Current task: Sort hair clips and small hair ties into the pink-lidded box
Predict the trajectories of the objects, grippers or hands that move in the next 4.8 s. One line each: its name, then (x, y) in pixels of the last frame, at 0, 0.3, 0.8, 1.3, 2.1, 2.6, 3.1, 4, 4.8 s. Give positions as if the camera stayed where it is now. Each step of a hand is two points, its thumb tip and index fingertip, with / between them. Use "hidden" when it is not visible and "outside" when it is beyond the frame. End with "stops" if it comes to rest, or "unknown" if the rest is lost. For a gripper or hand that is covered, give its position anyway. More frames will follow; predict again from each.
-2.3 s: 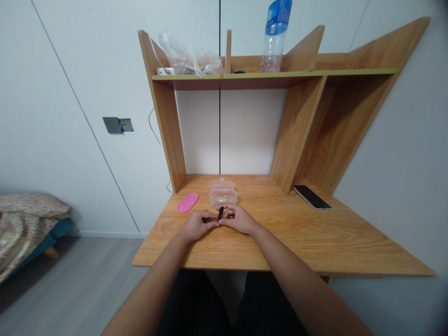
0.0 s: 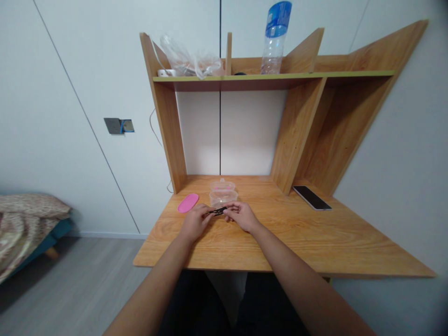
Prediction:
black hair clips: (218, 212) (219, 209) (219, 209) (218, 208) (230, 193) (222, 200) stops
left hand: (214, 213)/(217, 210) (213, 212)/(217, 207) (212, 213)/(217, 207) (210, 211)/(214, 205) (198, 209)/(202, 203) (197, 212)/(201, 206) (189, 211)/(195, 210) (209, 216)/(209, 213) (191, 210)/(185, 202)
right hand: (223, 210)/(221, 206) (224, 208)/(222, 205) (224, 209)/(222, 205) (226, 207)/(226, 202) (234, 196)/(234, 195) (242, 199)/(235, 195) (242, 200)/(236, 199) (237, 197)/(237, 195) (237, 197)/(238, 193)

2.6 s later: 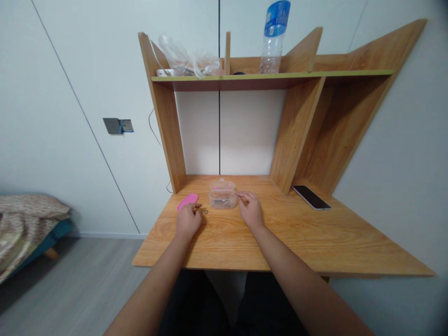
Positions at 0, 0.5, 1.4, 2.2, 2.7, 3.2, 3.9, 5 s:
pink oval tray: (188, 202) (188, 202) (188, 202) (190, 202) (195, 190) (220, 195) stops
left hand: (197, 212)/(201, 206) (189, 211)/(194, 210) (209, 216)/(208, 213) (191, 210)/(184, 202) (193, 203)/(188, 192) (210, 210)/(209, 195) (208, 214)/(211, 196) (208, 215)/(210, 196)
right hand: (241, 198)/(235, 195) (242, 200)/(236, 199) (237, 197)/(237, 195) (237, 197)/(237, 193) (237, 200)/(232, 196) (229, 203)/(226, 201) (229, 199)/(225, 197) (226, 204)/(225, 202)

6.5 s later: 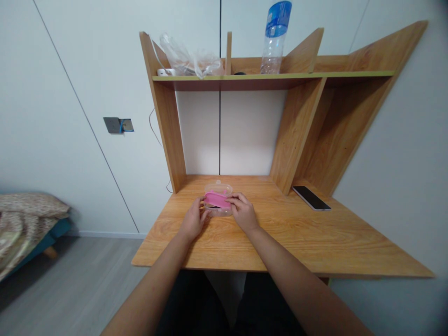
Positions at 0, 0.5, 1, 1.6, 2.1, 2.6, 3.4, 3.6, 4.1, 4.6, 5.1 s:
left hand: (209, 210)/(207, 199) (209, 211)/(210, 199) (206, 213)/(207, 198) (209, 210)/(206, 195) (208, 210)/(207, 197) (209, 210)/(209, 198) (210, 213)/(208, 196) (206, 209)/(203, 196) (203, 215)/(202, 215) (208, 215)/(207, 217) (211, 214)/(213, 215)
right hand: (233, 203)/(224, 201) (234, 202)/(224, 201) (221, 211)/(217, 205) (226, 204)/(223, 196) (224, 206)/(221, 200) (223, 207)/(221, 202) (224, 209)/(225, 191) (224, 210)/(228, 192) (227, 209)/(229, 192) (231, 204)/(230, 191) (223, 215)/(218, 211)

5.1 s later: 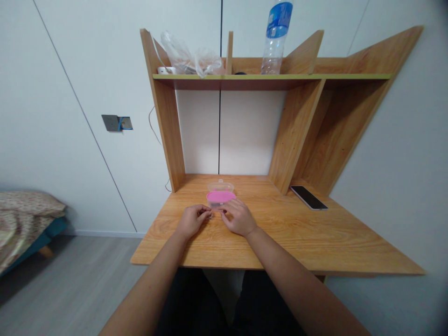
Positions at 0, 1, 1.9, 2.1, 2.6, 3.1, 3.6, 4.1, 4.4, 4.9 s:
left hand: (211, 213)/(212, 214) (208, 211)/(210, 210) (198, 212)/(200, 214) (203, 218)/(207, 217) (206, 220)/(208, 220) (208, 216)/(208, 217) (210, 217)/(211, 217) (211, 218)/(211, 220) (209, 213)/(209, 215) (210, 215)/(211, 214)
right hand: (222, 214)/(217, 210) (222, 219)/(216, 215) (216, 220)/(215, 219) (218, 218)/(217, 218) (219, 221)/(217, 217) (217, 222)/(215, 221) (217, 218)/(214, 217) (217, 220)/(216, 218) (217, 220)/(215, 220) (216, 221)/(213, 221)

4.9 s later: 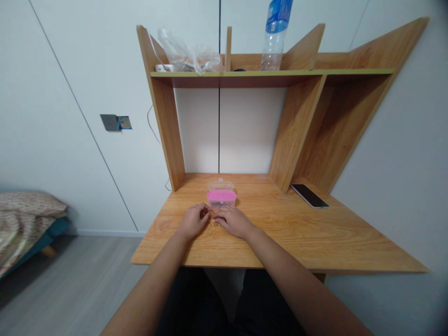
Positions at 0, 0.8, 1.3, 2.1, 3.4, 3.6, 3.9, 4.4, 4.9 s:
small thin brown hair tie: hidden hidden (214, 212) (211, 224) stops
right hand: (216, 220)/(213, 220) (218, 215)/(215, 214) (220, 212)/(213, 208) (220, 208)/(217, 207) (217, 211)/(215, 208) (217, 212)/(214, 208) (217, 211)/(213, 209) (220, 210)/(216, 210) (222, 210)/(223, 208)

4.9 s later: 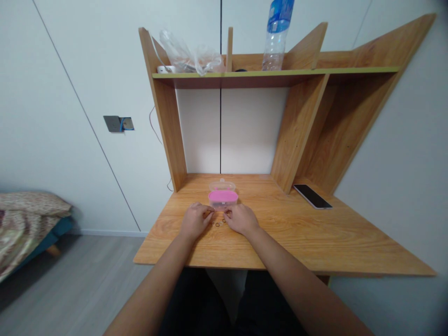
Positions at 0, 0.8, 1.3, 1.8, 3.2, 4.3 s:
left hand: (213, 213)/(214, 212) (219, 218)/(216, 214) (216, 216)/(215, 212) (215, 213)/(216, 211) (208, 207)/(209, 207) (217, 225)/(218, 223)
right hand: (223, 211)/(224, 209) (219, 213)/(215, 213) (221, 217)/(214, 215) (220, 214)/(214, 213) (235, 196)/(237, 192) (224, 220)/(222, 221)

